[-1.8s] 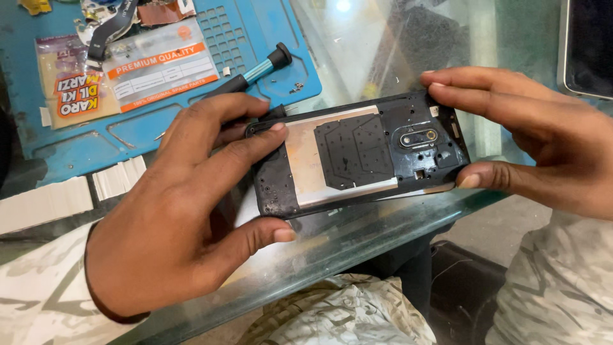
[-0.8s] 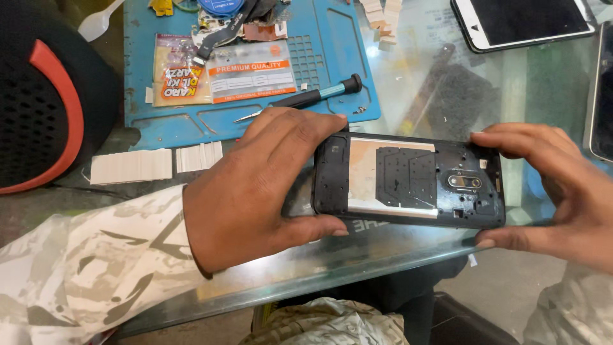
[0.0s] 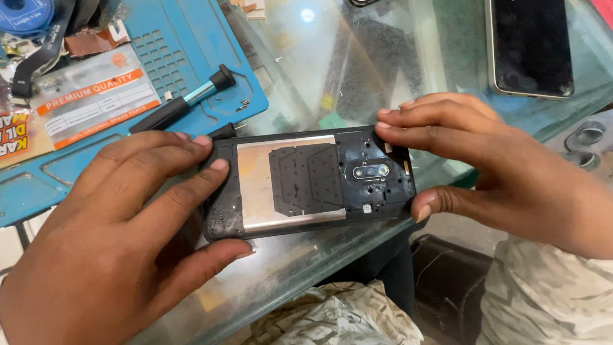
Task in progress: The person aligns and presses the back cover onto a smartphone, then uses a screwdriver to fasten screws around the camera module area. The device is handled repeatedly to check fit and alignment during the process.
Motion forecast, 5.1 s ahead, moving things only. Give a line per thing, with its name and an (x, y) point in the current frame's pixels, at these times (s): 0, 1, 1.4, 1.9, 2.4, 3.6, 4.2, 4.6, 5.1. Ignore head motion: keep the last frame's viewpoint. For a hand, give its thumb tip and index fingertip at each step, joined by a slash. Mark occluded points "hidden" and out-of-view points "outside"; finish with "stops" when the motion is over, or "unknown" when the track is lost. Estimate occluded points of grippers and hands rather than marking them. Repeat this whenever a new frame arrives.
black smartphone with exposed back: (308, 183) (313, 169) (309, 168) (313, 175) (318, 174) (334, 170) (343, 169) (338, 171) (329, 180)
left hand: (238, 253)/(221, 170) (243, 242)/(224, 162) (247, 231)/(224, 155) (213, 229)/(237, 164) (210, 219)/(223, 171) (250, 239)/(233, 167) (262, 244)/(245, 166) (218, 247)/(251, 184) (257, 246)/(260, 180)
right hand: (420, 222)/(380, 130) (398, 218)/(392, 135) (393, 206)/(383, 136) (404, 188)/(392, 137) (414, 193)/(394, 132) (430, 150)/(399, 124) (428, 138)/(414, 115) (420, 144)/(405, 114) (401, 175)/(398, 144)

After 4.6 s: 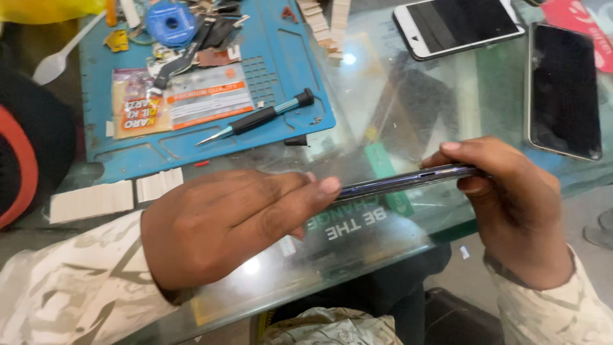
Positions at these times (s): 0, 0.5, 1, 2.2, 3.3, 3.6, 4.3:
black smartphone with exposed back: (388, 185) (380, 192) (365, 196) (351, 207) (307, 200) (309, 200) (353, 202)
left hand: (283, 231)/(328, 180) (314, 236)/(332, 179) (307, 216)/(324, 188) (344, 235)/(350, 191) (326, 241)/(331, 192) (336, 234)/(328, 188) (336, 229)/(323, 188)
right hand: (461, 174)/(451, 145) (441, 198)/(443, 170) (406, 226)/(427, 198) (360, 238)/(386, 215) (360, 229)/(365, 231) (368, 222)/(375, 229) (413, 219)/(432, 220)

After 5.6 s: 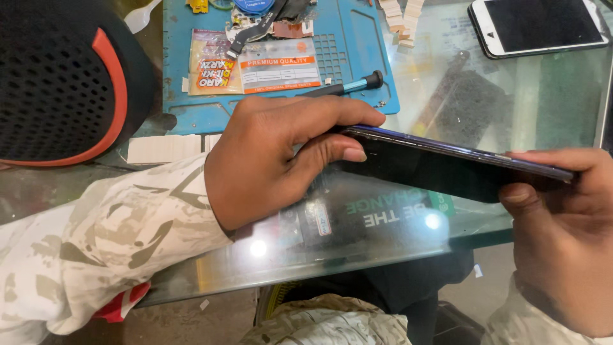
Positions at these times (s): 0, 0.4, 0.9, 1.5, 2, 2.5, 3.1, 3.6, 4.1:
black smartphone with exposed back: (445, 165) (454, 172) (456, 146) (457, 169) (455, 190) (422, 177) (443, 175) (446, 182) (421, 178)
left hand: (360, 150)/(374, 118) (355, 161)/(371, 125) (360, 203)/(376, 70) (358, 183)/(379, 152) (364, 199)/(372, 158) (366, 220)/(369, 173) (366, 231)/(371, 184) (360, 211)/(370, 166) (338, 216)/(366, 176)
right hand: (504, 178)/(528, 165) (509, 185)/(532, 173) (555, 153)/(540, 137) (550, 148)/(500, 139) (492, 235)/(481, 185) (419, 211)/(431, 167) (400, 198)/(401, 181) (421, 214)/(434, 190) (390, 257)/(415, 205)

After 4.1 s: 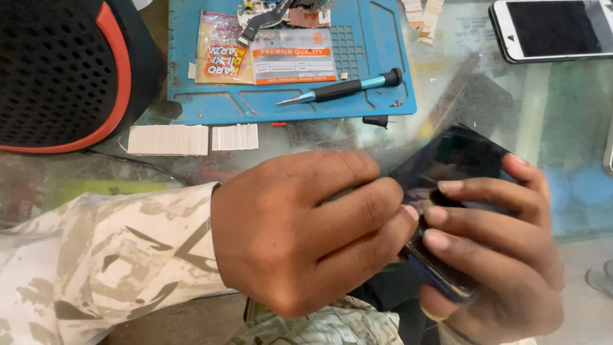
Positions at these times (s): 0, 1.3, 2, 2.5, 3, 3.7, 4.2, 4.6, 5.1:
black smartphone with exposed back: (450, 206) (442, 201) (440, 190) (438, 197) (432, 186) (436, 195) (407, 187) stops
left hand: (353, 239)/(392, 202) (400, 256)/(430, 208) (385, 256)/(422, 209) (372, 212)/(408, 193) (390, 233)/(407, 188) (390, 212)/(395, 184) (414, 224)/(423, 182) (411, 224)/(410, 186) (418, 228)/(419, 181)
right hand: (407, 288)/(436, 232) (486, 303)/(476, 234) (427, 262)/(460, 232) (459, 196)/(469, 167) (442, 208)/(459, 190) (481, 236)/(490, 218) (423, 234)/(451, 205) (428, 249)/(452, 196) (431, 240)/(456, 194)

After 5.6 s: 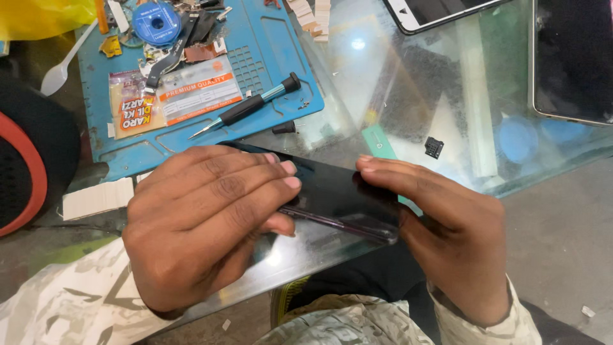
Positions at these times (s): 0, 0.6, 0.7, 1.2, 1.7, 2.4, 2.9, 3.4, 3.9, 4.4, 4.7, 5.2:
black smartphone with exposed back: (311, 192) (331, 168) (321, 167) (292, 184) (293, 197) (303, 188) (304, 190) (288, 190) (283, 187) (275, 193) (279, 191) (279, 182)
small black plastic cover piece: (434, 147) (434, 147) (434, 147) (434, 147) (434, 147) (434, 140) (414, 165) (422, 179) (419, 182) (414, 183) (406, 194) (374, 193)
left hand: (303, 217)/(288, 176) (263, 182)/(257, 143) (255, 171)/(250, 144) (252, 169)/(247, 143) (268, 256)/(248, 149) (277, 247)/(254, 149) (279, 253)/(259, 150) (333, 274)/(352, 191) (330, 250)/(346, 195) (323, 248)/(333, 187) (297, 239)/(298, 200) (295, 241)/(293, 203)
right hand: (398, 211)/(371, 169) (408, 184)/(408, 165) (396, 188)/(412, 142) (363, 222)/(379, 122) (455, 178)/(489, 122) (443, 154)/(441, 133) (430, 161)/(424, 154) (443, 180)/(436, 170) (435, 191)/(427, 177) (433, 189)/(426, 176) (423, 200)/(424, 192) (395, 190)/(381, 175)

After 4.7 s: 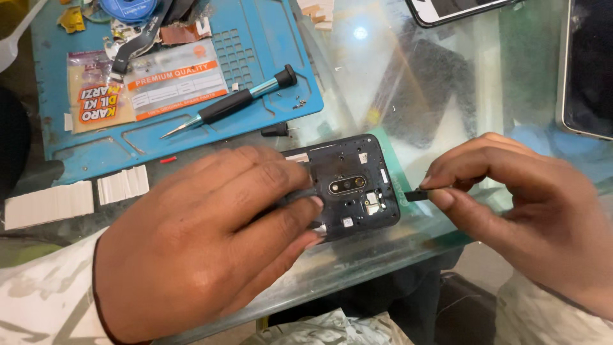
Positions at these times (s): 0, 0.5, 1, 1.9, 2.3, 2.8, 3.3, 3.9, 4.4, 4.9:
black smartphone with exposed back: (290, 194) (288, 182) (286, 172) (282, 174) (280, 174) (282, 176) (285, 176) (281, 180) (279, 182) (276, 184)
small black plastic cover piece: (417, 195) (384, 193) (386, 185) (384, 185) (384, 186) (384, 193) (384, 191) (382, 194) stops
right hand: (434, 202)/(435, 193) (407, 191)/(391, 175) (403, 218)/(399, 164) (403, 206)/(393, 160) (401, 210)/(387, 165) (388, 253)/(392, 197) (376, 266)/(393, 196) (431, 238)/(381, 166) (430, 223)/(395, 180) (433, 231)/(400, 190)

